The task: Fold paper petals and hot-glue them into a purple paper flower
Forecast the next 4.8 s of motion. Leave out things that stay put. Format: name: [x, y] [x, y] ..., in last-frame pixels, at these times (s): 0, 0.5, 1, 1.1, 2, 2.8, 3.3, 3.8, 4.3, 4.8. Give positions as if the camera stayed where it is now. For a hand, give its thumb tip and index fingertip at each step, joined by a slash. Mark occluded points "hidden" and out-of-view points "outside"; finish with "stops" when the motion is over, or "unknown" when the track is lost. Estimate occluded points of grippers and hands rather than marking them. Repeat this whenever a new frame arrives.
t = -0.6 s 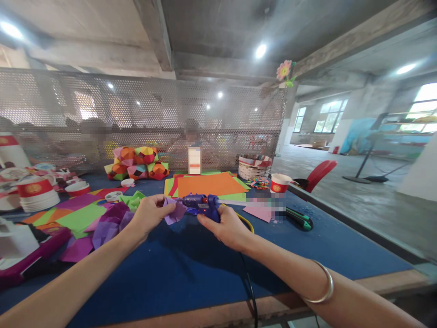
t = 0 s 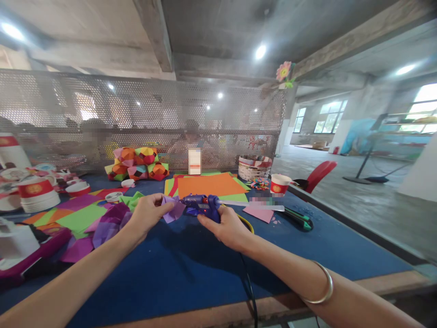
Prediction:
blue hot glue gun: [206, 205] [211, 199] [212, 199] [212, 199] [210, 199] [208, 203] [205, 208] [203, 209] [206, 205] [207, 203]
light purple folded paper flower: [173, 210] [172, 208] [186, 230] [186, 231] [186, 232] [186, 235] [188, 238] [188, 243] [186, 238] [190, 236]
left hand: [178, 204]/[175, 205] [180, 202]/[175, 204] [196, 225]/[194, 224] [196, 225]/[194, 224] [196, 227]/[195, 225] [191, 229]/[194, 228] [196, 235]/[194, 234] [195, 238]/[194, 235] [190, 230]/[192, 228] [195, 226]/[195, 226]
right hand: [198, 218]/[205, 225] [201, 210]/[209, 217] [195, 218]/[204, 216] [194, 220]/[204, 216] [196, 223]/[202, 219] [191, 224]/[202, 224] [197, 224]/[200, 223] [197, 227]/[199, 227] [196, 230]/[198, 225] [200, 227]/[200, 221]

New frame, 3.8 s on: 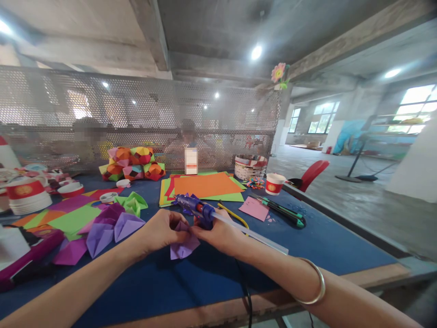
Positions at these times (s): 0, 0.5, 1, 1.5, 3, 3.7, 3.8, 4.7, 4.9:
blue hot glue gun: [199, 209] [202, 204] [203, 202] [201, 203] [199, 202] [209, 197] stops
light purple folded paper flower: [184, 242] [182, 238] [186, 235] [185, 232] [185, 229] [181, 220] [181, 219] [188, 216] [188, 216]
left hand: [191, 237]/[190, 234] [186, 229]/[188, 227] [192, 225]/[192, 225] [191, 224]/[192, 221] [194, 221]/[195, 219] [182, 209]/[182, 209] [182, 207]/[182, 207] [185, 206]/[184, 208] [182, 211]/[182, 209]
right hand: [193, 227]/[195, 226] [192, 229]/[194, 224] [196, 226]/[197, 220] [197, 224]/[195, 218] [198, 224]/[198, 216] [193, 209]/[195, 209] [190, 211]/[192, 210] [191, 220]/[195, 217] [196, 215]/[200, 210]

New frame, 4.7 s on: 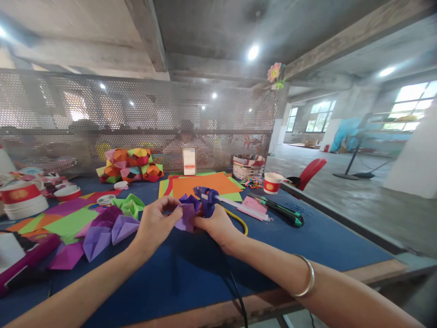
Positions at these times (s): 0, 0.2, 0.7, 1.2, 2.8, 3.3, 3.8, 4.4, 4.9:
blue hot glue gun: [207, 199] [207, 198] [203, 200] [198, 202] [201, 210] stops
light purple folded paper flower: [186, 217] [186, 217] [185, 220] [186, 228] [172, 214] stops
left hand: [183, 208]/[182, 209] [180, 212]/[180, 211] [180, 215]/[177, 216] [192, 221]/[194, 220] [175, 207]/[174, 213] [176, 208]/[175, 213] [176, 208]/[174, 213] [176, 209]/[174, 212] [176, 206]/[172, 210]
right hand: [189, 221]/[193, 218] [194, 216]/[198, 211] [194, 220]/[199, 213] [197, 223]/[199, 214] [190, 218]/[189, 221] [190, 217]/[188, 218] [190, 217]/[188, 217] [191, 217]/[189, 218] [191, 216]/[191, 219]

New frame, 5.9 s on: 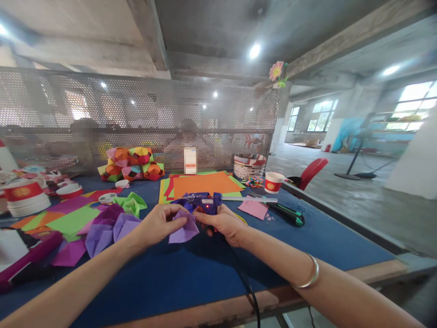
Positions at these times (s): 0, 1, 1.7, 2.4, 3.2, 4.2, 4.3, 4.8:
light purple folded paper flower: [183, 228] [184, 232] [181, 223] [184, 228] [185, 229] [188, 230] [187, 231] [191, 224]
left hand: [190, 220]/[192, 223] [183, 227]/[190, 228] [185, 216]/[187, 217] [184, 219]/[189, 220] [185, 218]/[191, 218] [188, 217]/[191, 220] [187, 217]/[190, 221] [192, 213]/[190, 208]
right hand: [189, 215]/[195, 218] [192, 220]/[193, 222] [194, 204]/[198, 212] [189, 220]/[196, 219] [190, 218]/[194, 218] [191, 218]/[197, 218] [191, 219]/[197, 218] [196, 215]/[201, 211]

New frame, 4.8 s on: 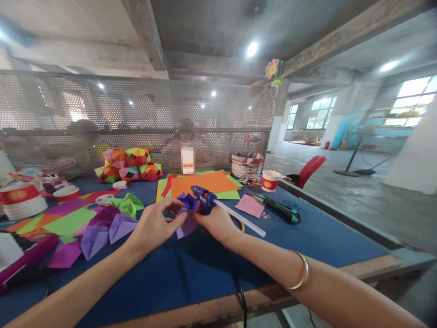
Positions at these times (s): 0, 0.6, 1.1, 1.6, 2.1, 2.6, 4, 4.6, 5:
blue hot glue gun: [205, 198] [215, 189] [213, 191] [212, 192] [209, 193] [203, 198] [211, 192] stops
light purple folded paper flower: [186, 223] [177, 211] [183, 201] [184, 208] [184, 211] [186, 213] [185, 212] [179, 205] [178, 204]
left hand: [186, 212]/[185, 208] [175, 207]/[170, 209] [183, 200]/[175, 202] [178, 210]/[177, 207] [182, 206]/[178, 205] [187, 207]/[181, 203] [193, 219]/[188, 233] [180, 208]/[183, 209] [109, 222]/[103, 223]
right hand: [192, 214]/[196, 211] [198, 195]/[205, 200] [198, 200]/[203, 203] [197, 201]/[202, 203] [196, 203]/[201, 206] [187, 205]/[188, 206] [197, 197]/[200, 206] stops

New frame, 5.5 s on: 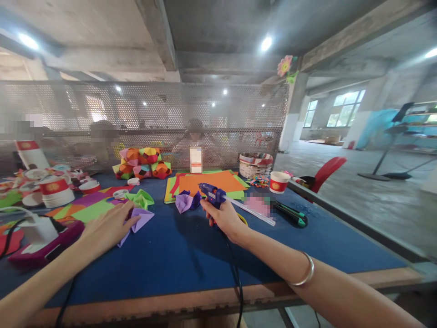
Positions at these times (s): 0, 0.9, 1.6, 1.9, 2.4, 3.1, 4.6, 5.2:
blue hot glue gun: [214, 195] [220, 191] [227, 187] [225, 187] [222, 187] [214, 195] [216, 193] [213, 196]
light purple folded paper flower: [135, 223] [201, 214] [207, 206] [202, 207] [194, 203] [198, 213] [197, 208] [196, 211]
left hand: [139, 215]/[134, 217] [206, 198]/[202, 201] [213, 220]/[205, 213] [200, 218]/[203, 212] [197, 206]/[195, 204] [199, 218]/[208, 214] [204, 207]/[205, 200] [197, 215]/[203, 212]
right hand: [198, 200]/[203, 208] [198, 204]/[206, 198] [210, 195]/[213, 193] [207, 193]/[210, 190] [204, 195]/[209, 193] [203, 209]/[207, 208] [203, 202]/[204, 203] [201, 206]/[205, 207]

